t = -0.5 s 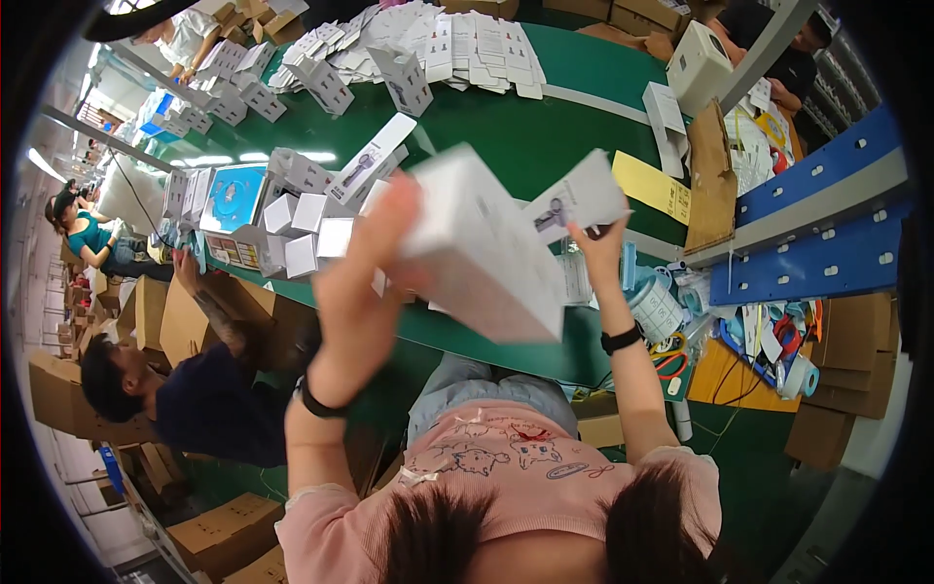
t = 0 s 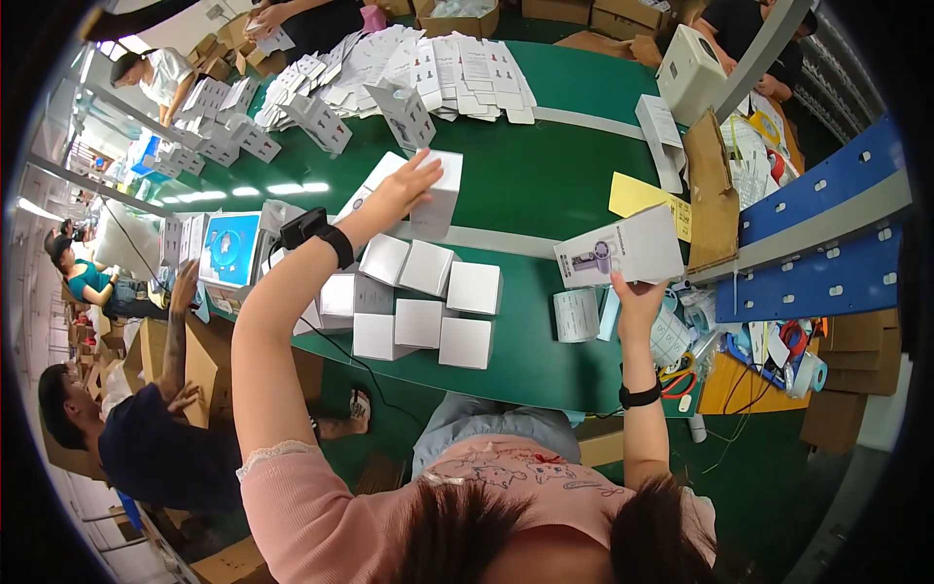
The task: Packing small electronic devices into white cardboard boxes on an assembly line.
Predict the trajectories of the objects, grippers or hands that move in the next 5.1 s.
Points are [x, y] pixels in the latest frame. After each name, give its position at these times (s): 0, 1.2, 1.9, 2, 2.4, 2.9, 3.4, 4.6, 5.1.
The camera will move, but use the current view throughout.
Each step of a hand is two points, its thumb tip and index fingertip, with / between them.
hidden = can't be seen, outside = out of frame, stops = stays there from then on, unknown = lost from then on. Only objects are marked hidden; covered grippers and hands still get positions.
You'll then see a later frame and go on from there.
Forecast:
white product box: [435, 194] [411, 213] stops
white product box: [620, 251] [685, 335] [633, 372] stops
white product box: [406, 118] [511, 142] [553, 352] [550, 355] [547, 361] [552, 365] [551, 367] [547, 371] [553, 295]
left hand: [426, 192]/[441, 171] [461, 113]/[475, 98] [528, 348]/[540, 325] [531, 348]/[536, 321] [526, 355]/[512, 318] [541, 366]/[532, 333] [540, 366]/[541, 337] [530, 380]/[543, 366] [526, 371]/[533, 353]
right hand: [612, 273]/[655, 246] [665, 355]/[722, 327] [617, 391]/[665, 377] [619, 401]/[663, 395] [563, 384]/[585, 357] [555, 376]/[573, 358] [553, 370]/[570, 347] [553, 389]/[552, 372] [521, 312]/[570, 275]

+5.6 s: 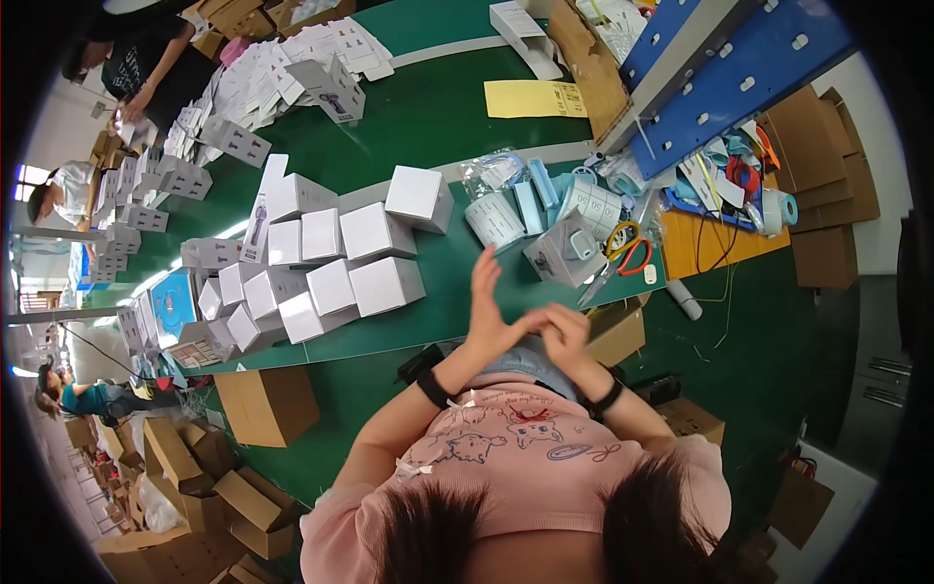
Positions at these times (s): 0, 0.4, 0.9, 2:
white product box: [566, 251] [552, 270] [468, 296] [483, 303]
white product box: [331, 89] [331, 89] [359, 71] [405, 9]
left hand: [536, 310]/[495, 258] [567, 291]/[534, 235] [491, 314]/[450, 273] [482, 325]/[454, 293]
right hand: [541, 316]/[530, 303] [625, 223]/[628, 194] [372, 94]/[385, 42] [277, 122]/[281, 72]

